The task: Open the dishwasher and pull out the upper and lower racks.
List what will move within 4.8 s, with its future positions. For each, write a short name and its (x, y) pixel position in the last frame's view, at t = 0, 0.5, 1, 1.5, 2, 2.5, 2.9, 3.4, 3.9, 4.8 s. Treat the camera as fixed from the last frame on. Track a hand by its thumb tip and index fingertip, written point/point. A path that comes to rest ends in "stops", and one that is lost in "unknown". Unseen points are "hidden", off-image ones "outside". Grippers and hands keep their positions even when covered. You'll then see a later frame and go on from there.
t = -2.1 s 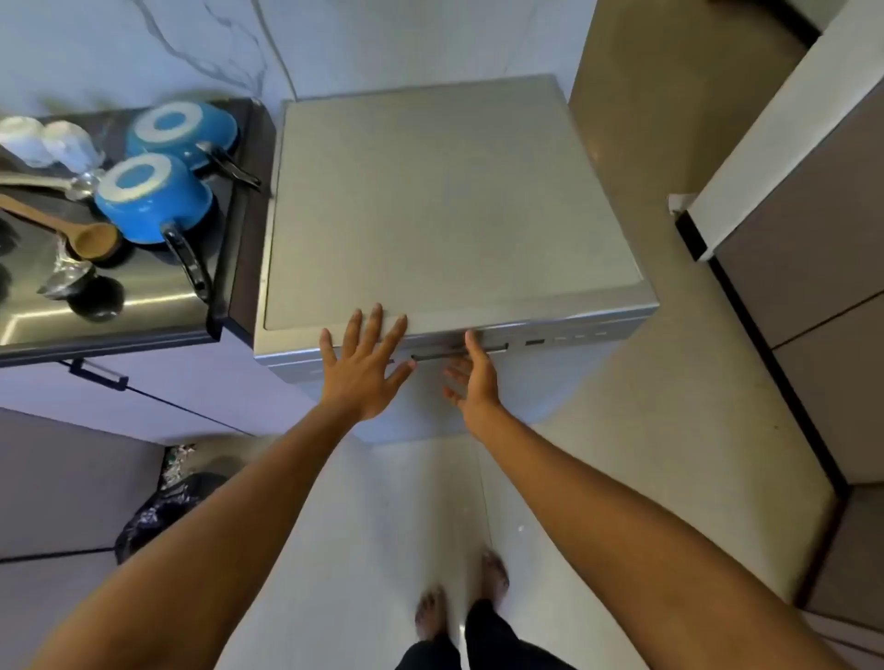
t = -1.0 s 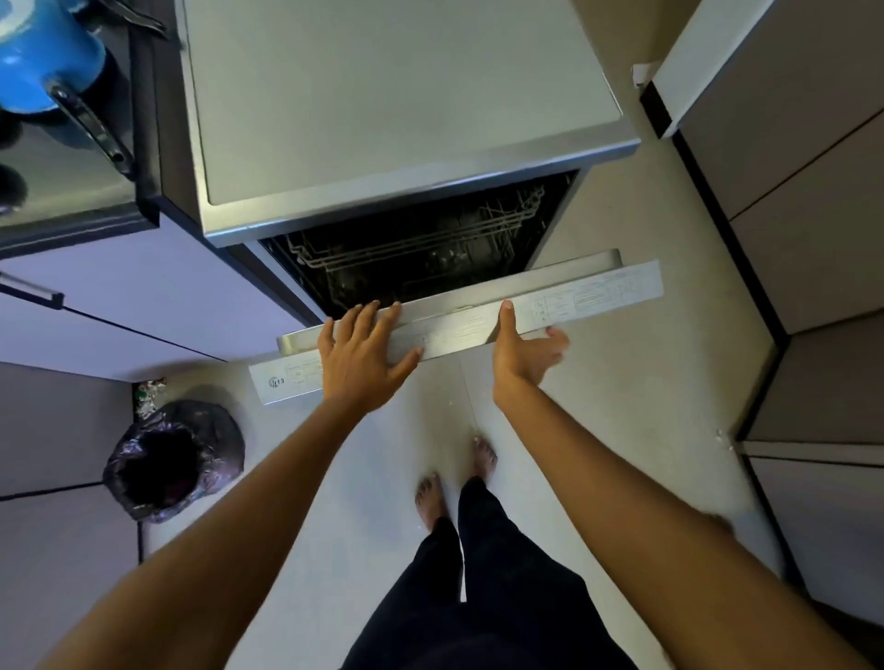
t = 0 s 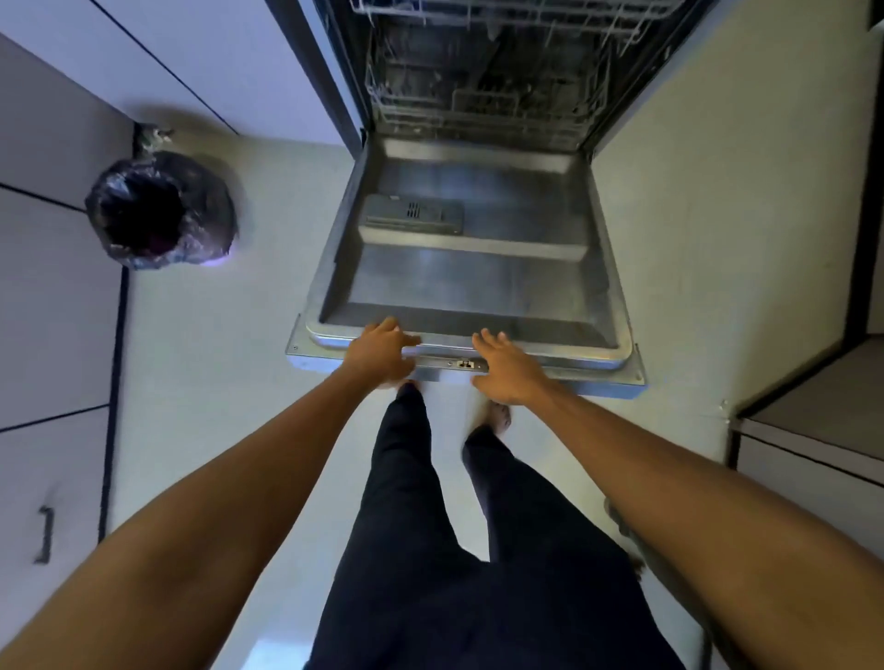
silver dishwasher door: (470, 256) (465, 268) (465, 276) stops
lower wire dishwasher rack: (483, 97) (483, 97) (483, 97) (483, 97) (483, 97) (483, 97) (483, 79) (486, 85) (478, 125) (469, 223)
left hand: (417, 359)/(419, 334) (426, 409)/(426, 376) (426, 410)/(425, 376) (431, 370)/(423, 350) (430, 259)/(428, 247) (442, 141)/(439, 98) (469, 132)/(473, 80) (471, 152)/(467, 117) (466, 228)/(460, 196) (458, 340)/(449, 311)
right hand: (474, 375)/(476, 331) (463, 414)/(466, 375) (454, 410)/(462, 374) (453, 372)/(459, 368) (489, 262)/(488, 257) (496, 146)/(515, 102) (487, 145)/(498, 85) (484, 162)/(496, 112) (478, 242)/(485, 193) (478, 350)/(473, 309)

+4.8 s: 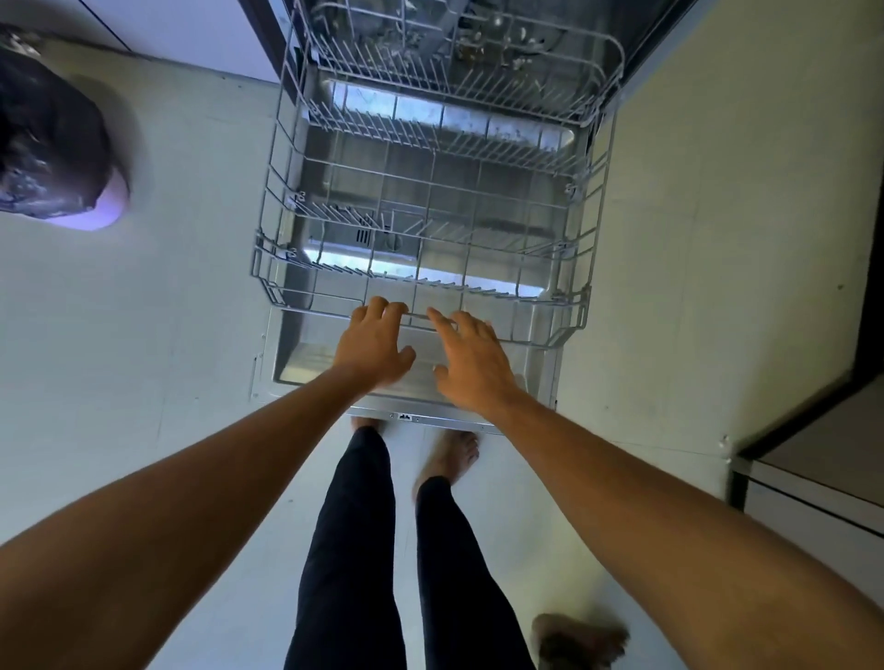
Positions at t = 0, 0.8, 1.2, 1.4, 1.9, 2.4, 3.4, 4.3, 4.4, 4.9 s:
lower wire dishwasher rack: (435, 180) (435, 198) (430, 212) stops
upper wire dishwasher rack: outside outside outside outside outside outside outside (453, 79) (453, 79) (451, 92)
left hand: (411, 349)/(401, 306) (410, 368)/(399, 329) (410, 285)/(408, 266) (417, 143)/(421, 121) outside outside (420, 80)/(387, 102) (377, 320)/(349, 314) (381, 319)/(351, 313) (353, 337)/(345, 314)
right hand: (438, 364)/(435, 304) (433, 380)/(432, 331) (457, 303)/(454, 284) (491, 160)/(490, 133) outside outside (487, 78)/(490, 128) (452, 324)/(455, 342) (452, 324)/(454, 337) (450, 326)/(446, 335)

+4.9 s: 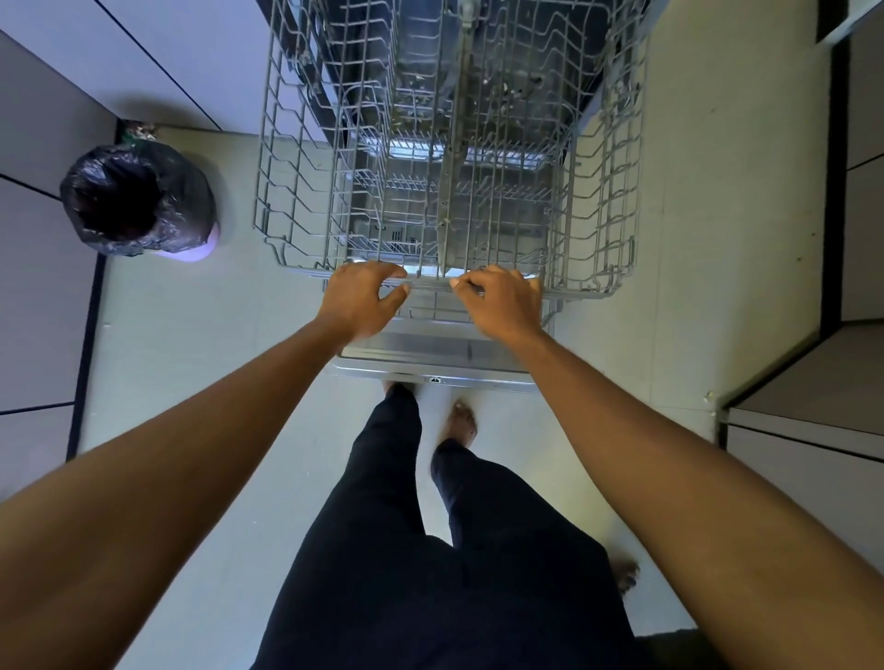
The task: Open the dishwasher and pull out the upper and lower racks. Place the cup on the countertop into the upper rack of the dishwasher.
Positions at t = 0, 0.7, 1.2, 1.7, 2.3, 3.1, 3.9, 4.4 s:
left hand: (408, 284)/(400, 278) (136, 249)/(153, 248) outside outside outside outside outside outside
right hand: (458, 276)/(457, 286) (276, 208)/(272, 221) outside outside outside outside outside outside

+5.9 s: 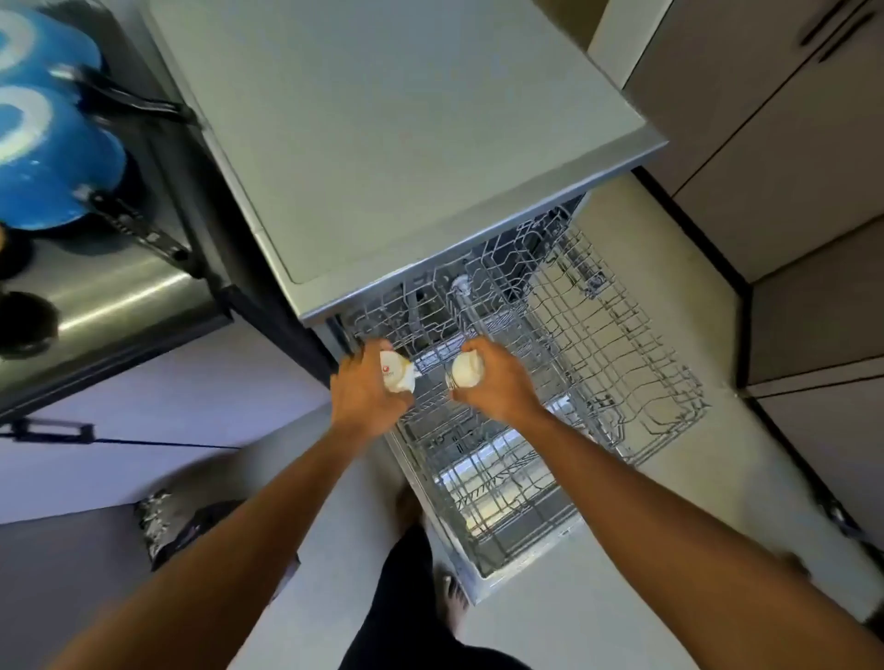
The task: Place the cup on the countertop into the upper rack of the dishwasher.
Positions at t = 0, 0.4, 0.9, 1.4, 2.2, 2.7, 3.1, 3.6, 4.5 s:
small white teacup with red stamp: (395, 372) (403, 324) (400, 329) (398, 334) (385, 338) stops
small white teacup: (467, 369) (432, 310) (413, 316) (413, 318) (425, 316) stops
left hand: (413, 398)/(391, 353) (394, 342)/(395, 308) (386, 343)/(395, 309) (389, 353)/(387, 313) (391, 349)/(384, 347) (248, 463)/(243, 472) outside outside outside
right hand: (451, 397)/(463, 352) (424, 332)/(432, 297) (421, 327)/(419, 317) (415, 340)/(411, 303) (447, 322)/(448, 314) (402, 352)/(399, 349) (87, 390)/(97, 392) outside outside

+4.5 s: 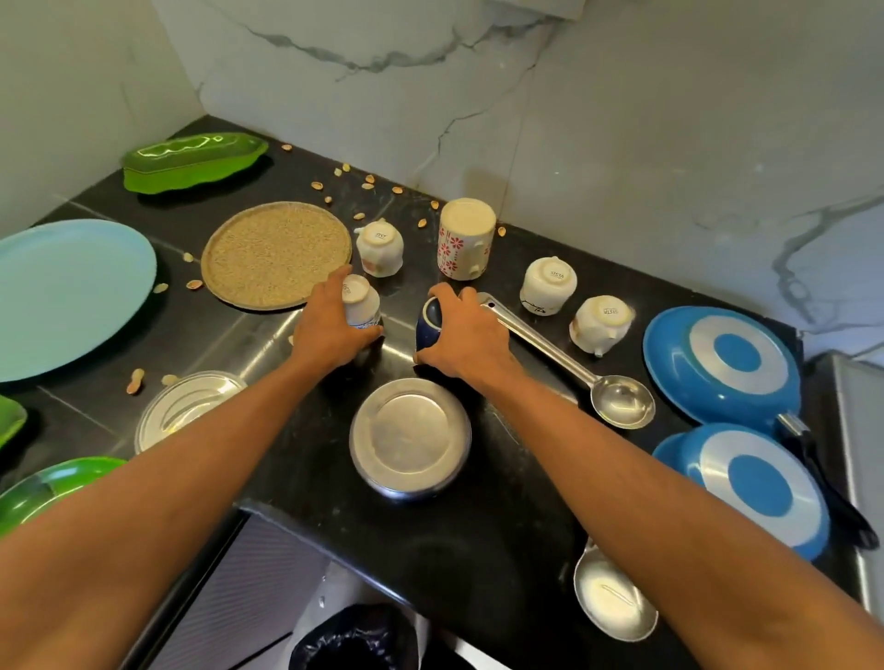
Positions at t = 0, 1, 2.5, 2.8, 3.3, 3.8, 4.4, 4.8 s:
small white teacup: (359, 301) (288, 416) outside outside outside outside outside outside
dark blue mug: (432, 326) (453, 390) outside outside outside outside outside outside
left hand: (384, 328)/(349, 272) (333, 433)/(296, 372) outside outside outside outside outside outside
right hand: (417, 359)/(434, 296) (409, 420)/(468, 339) outside outside outside outside outside outside

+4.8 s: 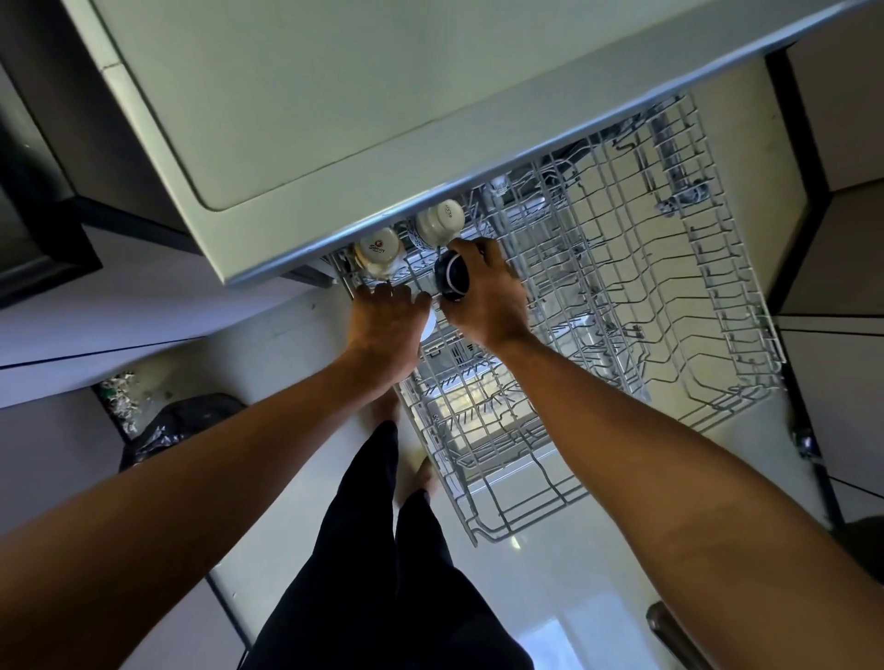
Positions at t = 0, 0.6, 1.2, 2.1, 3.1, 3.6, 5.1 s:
small white teacup: (424, 321) (424, 323) (424, 323) (409, 331) stops
left hand: (417, 333)/(420, 294) (423, 333)/(419, 296) (427, 333)/(420, 298) outside unknown
right hand: (440, 300)/(453, 243) (438, 298)/(449, 239) (481, 258)/(499, 255) (183, 405)/(198, 396) unknown

